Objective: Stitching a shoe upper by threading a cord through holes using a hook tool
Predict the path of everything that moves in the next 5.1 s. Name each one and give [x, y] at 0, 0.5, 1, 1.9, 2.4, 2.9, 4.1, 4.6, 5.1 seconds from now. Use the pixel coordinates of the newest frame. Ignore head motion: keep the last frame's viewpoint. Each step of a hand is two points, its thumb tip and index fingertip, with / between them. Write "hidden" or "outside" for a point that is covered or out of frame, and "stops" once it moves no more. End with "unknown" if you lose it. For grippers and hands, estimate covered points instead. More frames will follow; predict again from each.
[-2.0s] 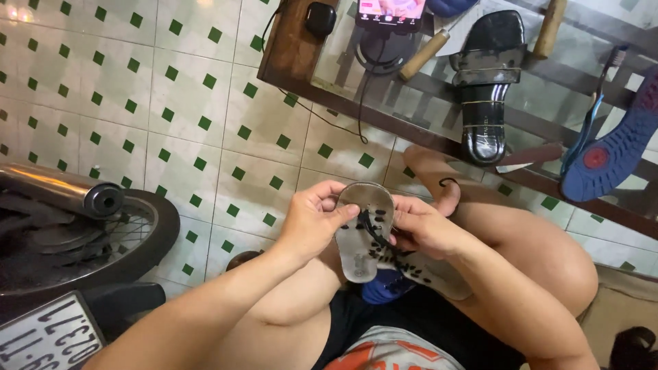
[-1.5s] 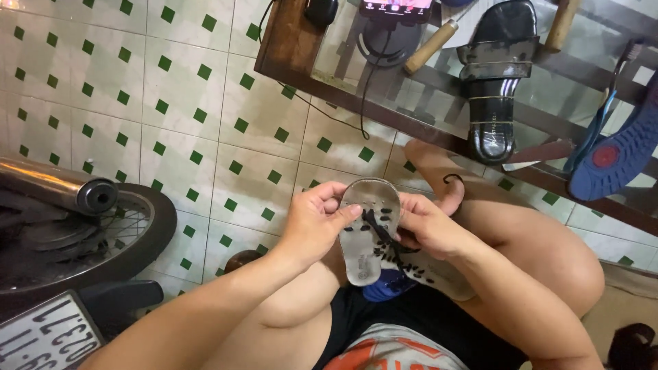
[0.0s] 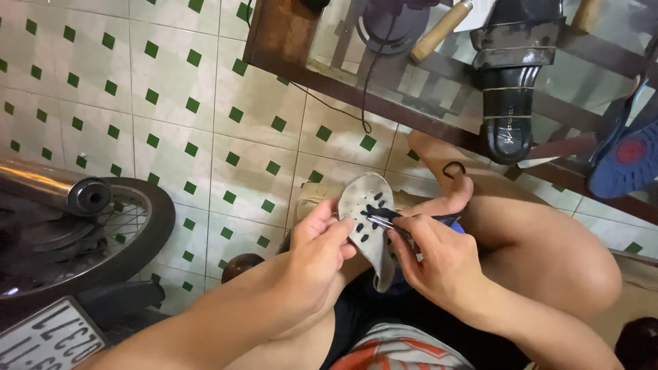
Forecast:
grey perforated shoe upper: [370, 221] [372, 222] [372, 222] [378, 235] [371, 231] stops
thin metal hook tool: [389, 224] [387, 224] [386, 223] [405, 234] [417, 241] [435, 252] [429, 258] [435, 262] [435, 261]
black cord: [416, 218] [417, 217] [417, 217] [427, 220] [425, 215] [399, 222] [422, 215] stops
left hand: [351, 222]/[358, 213] [357, 222]/[369, 215] [357, 222]/[370, 223] [372, 232]/[376, 223] [361, 215]/[362, 214] [362, 224]/[372, 220] [359, 224]/[371, 220] [361, 224]/[371, 227] [362, 227]/[374, 230]
right hand: [394, 232]/[398, 225] [392, 230]/[399, 224] [396, 227]/[399, 223] [399, 242]/[395, 230] [420, 259]/[407, 237] [408, 248]/[398, 236] [404, 253]/[398, 241] [415, 257]/[405, 243] [414, 255]/[405, 245]

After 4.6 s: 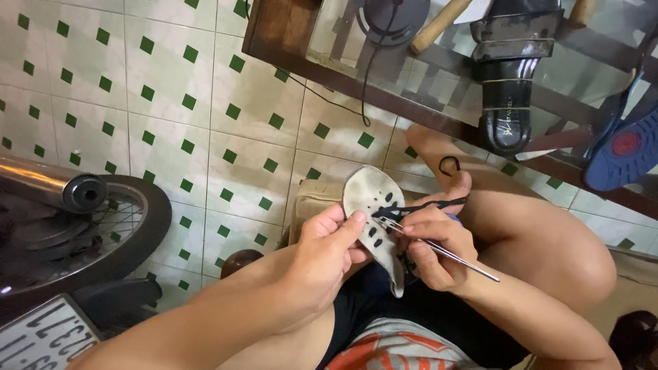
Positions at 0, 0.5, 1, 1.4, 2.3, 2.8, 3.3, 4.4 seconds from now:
thin metal hook tool: [438, 249] [437, 249] [438, 249] [446, 254] [445, 261] [447, 259] [446, 260] [446, 265]
left hand: [363, 213]/[373, 217] [365, 216]/[376, 219] [366, 217]/[376, 218] [371, 227]/[377, 211] [362, 223]/[370, 213] [372, 228]/[382, 221] stops
right hand: [418, 244]/[408, 231] [417, 243]/[407, 233] [415, 245]/[406, 237] [425, 247]/[414, 234] [420, 253]/[407, 239] [424, 249]/[413, 245] [429, 254]/[416, 244] [426, 256]/[415, 248]

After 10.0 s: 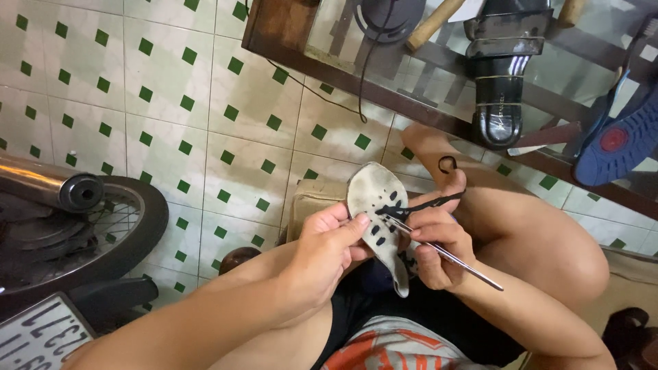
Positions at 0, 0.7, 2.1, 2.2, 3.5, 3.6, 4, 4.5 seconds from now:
thin metal hook tool: [444, 253] [445, 254] [444, 256] [442, 255] [446, 220] [445, 221] [448, 231] [451, 233]
black cord: [430, 203] [433, 205] [432, 206] [432, 205] [459, 189] [458, 190] [444, 197] [444, 196]
left hand: [368, 217]/[380, 210] [371, 221]/[381, 213] [374, 223]/[382, 218] [373, 224]/[381, 220] [370, 239]/[386, 235] [368, 236]/[384, 234] stops
right hand: [426, 246]/[418, 237] [425, 247]/[416, 240] [424, 248]/[413, 240] [421, 249]/[411, 240] [439, 228]/[421, 221] [438, 228]/[420, 221] [434, 235]/[422, 231] [437, 237]/[422, 232]

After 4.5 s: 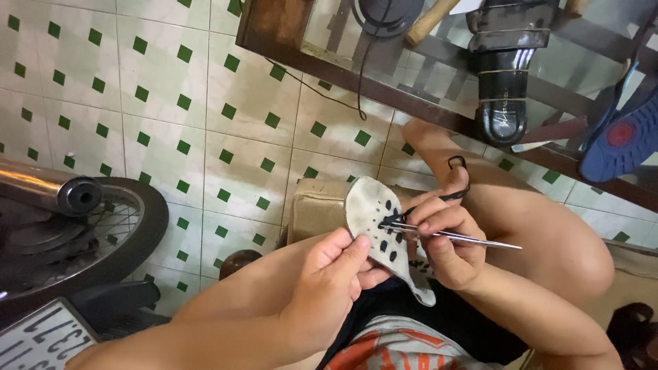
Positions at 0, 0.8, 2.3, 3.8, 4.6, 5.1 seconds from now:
thin metal hook tool: [453, 236] [453, 239] [459, 243] [466, 247] [467, 253] [473, 254]

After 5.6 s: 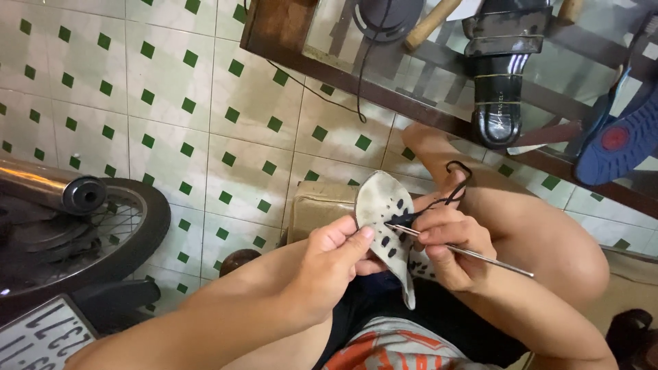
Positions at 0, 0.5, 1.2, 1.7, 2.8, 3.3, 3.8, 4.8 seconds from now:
grey perforated shoe upper: [386, 227] [387, 228] [386, 227] [387, 228] [386, 227] [375, 216] [378, 222] [379, 225]
thin metal hook tool: [463, 251] [465, 258] [463, 257] [460, 257] [460, 256] [594, 13] outside outside
left hand: [372, 230]/[387, 225] [374, 233]/[390, 224] [373, 230]/[387, 226] [374, 232]/[390, 222] [374, 230]/[386, 224] [361, 214]/[377, 212] [362, 215]/[378, 212] [363, 218]/[379, 217]
right hand: [436, 246]/[426, 240] [437, 250]/[428, 244] [437, 251]/[427, 243] [432, 252]/[423, 243] [438, 251]/[426, 244] [526, 14]/outside outside outside

